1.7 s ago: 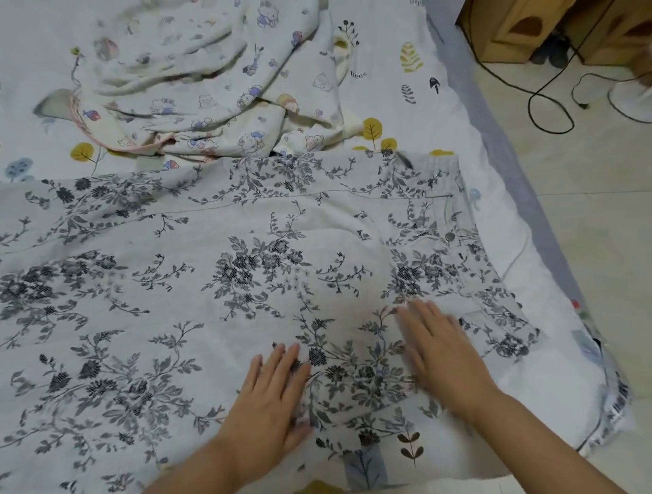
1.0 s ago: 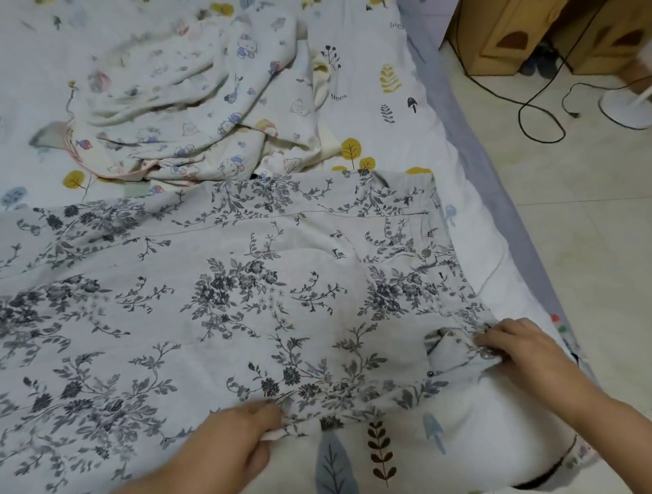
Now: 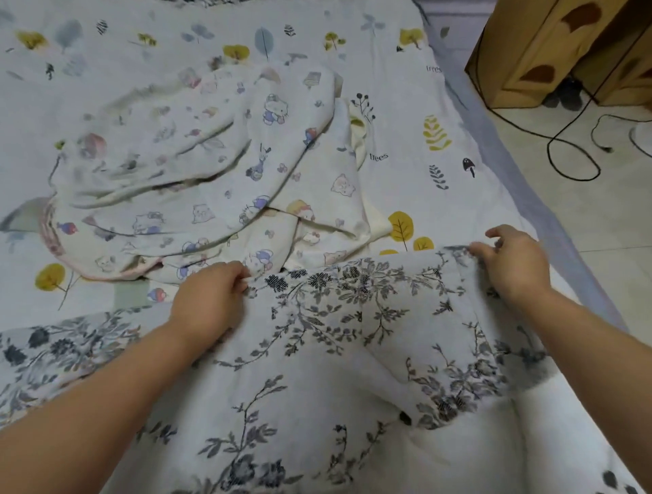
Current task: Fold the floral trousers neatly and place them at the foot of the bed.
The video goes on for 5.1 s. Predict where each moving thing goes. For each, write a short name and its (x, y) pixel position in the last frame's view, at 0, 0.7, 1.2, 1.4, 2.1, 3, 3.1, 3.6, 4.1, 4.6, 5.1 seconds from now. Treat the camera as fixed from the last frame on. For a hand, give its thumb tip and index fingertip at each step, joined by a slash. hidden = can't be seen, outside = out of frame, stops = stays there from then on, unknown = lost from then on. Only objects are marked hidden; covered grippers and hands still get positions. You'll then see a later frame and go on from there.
grey floral trousers: (275, 367) (325, 370) (387, 393) (394, 427) (359, 447) (239, 449) (214, 449) (171, 470) (113, 476) (154, 442) (149, 429)
left hand: (236, 277)/(245, 275) (346, 282)/(343, 260) (412, 281)/(392, 285) (442, 319)/(424, 312) (423, 370)/(427, 327) outside/(125, 458) outside/(76, 491) outside outside outside outside
right hand: (471, 241)/(487, 234) (485, 314)/(516, 337) (612, 347)/outside (615, 385)/outside (483, 377)/(502, 334) outside/(327, 476) outside/(286, 475) (233, 485)/(213, 449) (186, 345)/(195, 358) (232, 300)/(253, 303) (216, 316)/(246, 302)

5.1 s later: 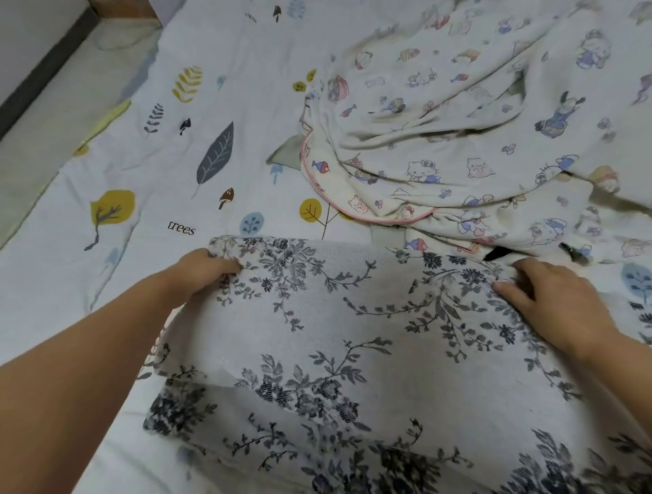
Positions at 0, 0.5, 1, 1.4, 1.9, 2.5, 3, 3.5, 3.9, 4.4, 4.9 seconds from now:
grey floral trousers: (418, 372) (404, 363) (408, 359) (365, 358) (336, 341) (347, 328) (369, 343) (326, 346) (408, 368) stops
left hand: (240, 266)/(229, 271) (209, 237)/(195, 245) (183, 290)/(179, 292) (179, 342)/(176, 334) (184, 338)/(167, 336) (93, 359)/(144, 345) (188, 340)/(185, 345) (130, 381)/(109, 385) (190, 336)/(168, 299) (205, 342)/(187, 301) (345, 453)/(337, 395)
right hand: (492, 280)/(513, 272) (486, 256)/(507, 267) (428, 298)/(431, 270) (295, 275)/(292, 253) (227, 224)/(233, 222) (222, 192)/(231, 189) (259, 213)/(272, 213) (216, 236)/(215, 218) (199, 296)/(212, 253) (303, 336)/(308, 289) (438, 483)/(466, 425)

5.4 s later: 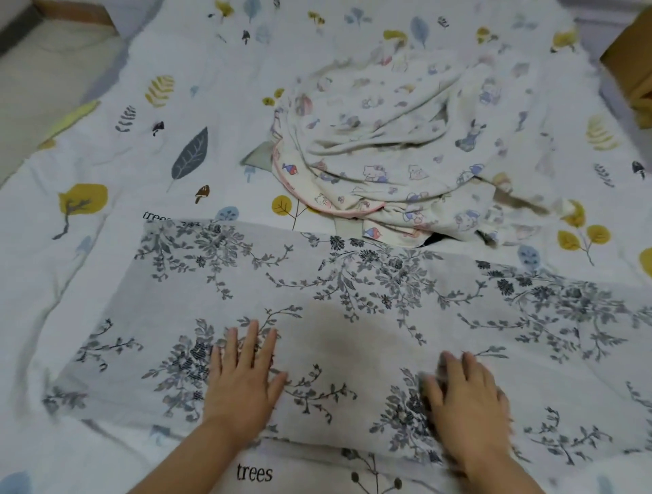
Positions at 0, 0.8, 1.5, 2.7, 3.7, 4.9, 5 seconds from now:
grey floral trousers: (362, 346) (362, 346) (315, 348) (396, 344) (496, 362) stops
left hand: (280, 372)/(266, 321) (229, 322)/(206, 288) (124, 334)/(107, 329) (450, 466)/(428, 415) (381, 289)/(360, 251) (408, 301)/(395, 261) (405, 300)/(394, 260)
right hand: (425, 367)/(442, 342) (434, 291)/(456, 265) (195, 247)/(201, 240) (400, 272)/(406, 253) (414, 294)/(429, 258) (481, 313)/(505, 286) (482, 311)/(507, 284)

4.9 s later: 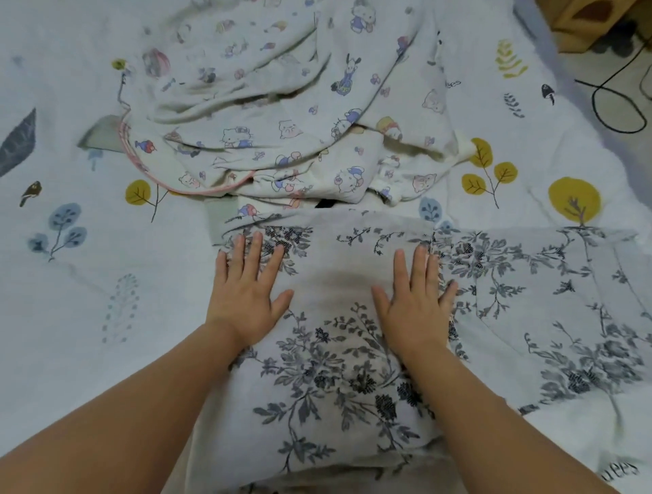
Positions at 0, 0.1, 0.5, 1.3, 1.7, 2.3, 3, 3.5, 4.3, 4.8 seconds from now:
grey floral trousers: (377, 341) (377, 341) (377, 341) (367, 341) (362, 345) (376, 335) (377, 321) (413, 324) (344, 349) (344, 349)
left hand: (291, 284)/(275, 241) (290, 284)/(275, 239) (271, 256)/(259, 219) (219, 206)/(223, 213) (225, 187)/(228, 177) (292, 267)/(291, 225) (447, 335)/(433, 286) (446, 333)/(433, 283) (320, 253)/(303, 203) (374, 301)/(378, 252)
right hand: (378, 284)/(403, 249) (378, 282)/(404, 246) (289, 443)/(307, 384) (199, 447)/(204, 448) (173, 470)/(173, 428) (293, 386)/(317, 352) (626, 368)/(633, 378) outside (398, 322)/(398, 279) (400, 345)/(423, 305)

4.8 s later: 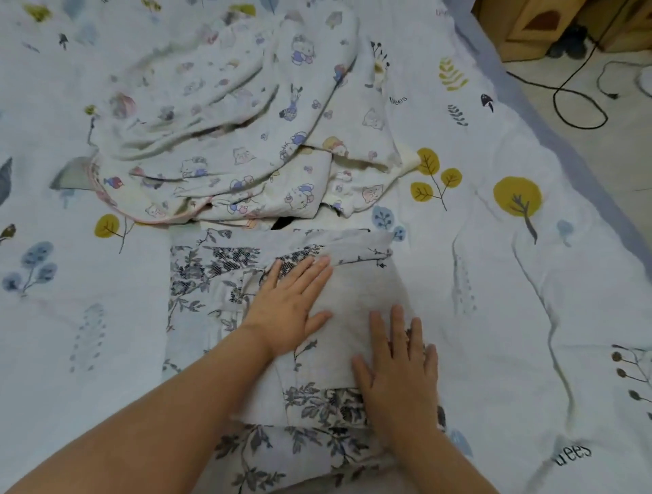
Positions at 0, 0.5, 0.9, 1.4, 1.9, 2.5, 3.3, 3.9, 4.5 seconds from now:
grey floral trousers: (301, 351) (311, 344) (310, 346) (300, 351) (300, 356) (304, 354) (302, 353) (165, 383) outside
left hand: (331, 307)/(331, 261) (395, 225)/(381, 231) (378, 199)/(368, 216) (378, 269)/(383, 231) (311, 331)/(303, 280) (226, 311)/(164, 313) (192, 332)/(159, 304) outside outside
right hand: (353, 348)/(376, 307) (409, 336)/(421, 345) (411, 351)/(423, 359) (369, 371)/(381, 345) (399, 374)/(414, 368) (387, 333)/(399, 361) (384, 330)/(376, 305) (241, 346)/(221, 315) outside

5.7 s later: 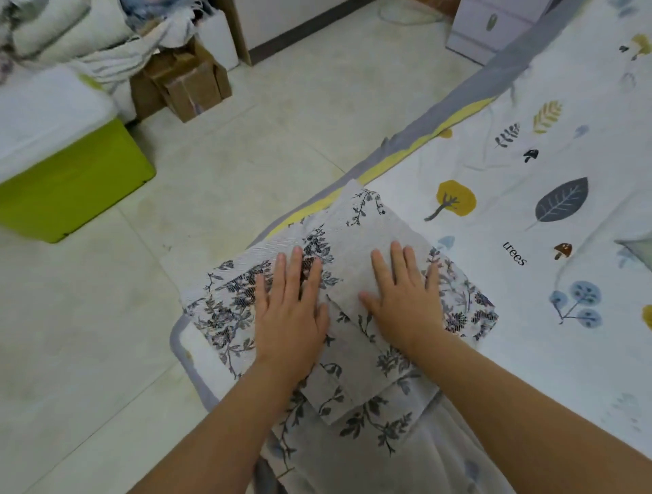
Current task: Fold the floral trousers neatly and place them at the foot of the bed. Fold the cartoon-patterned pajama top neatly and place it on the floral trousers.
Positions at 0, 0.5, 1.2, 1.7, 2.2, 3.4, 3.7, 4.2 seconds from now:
left hand: (324, 298)/(314, 255) (321, 299)/(310, 257) (479, 359)/(468, 379) outside outside outside outside unknown
right hand: (362, 287)/(378, 245) (368, 285)/(375, 255) (556, 434)/(551, 445) outside outside outside outside unknown

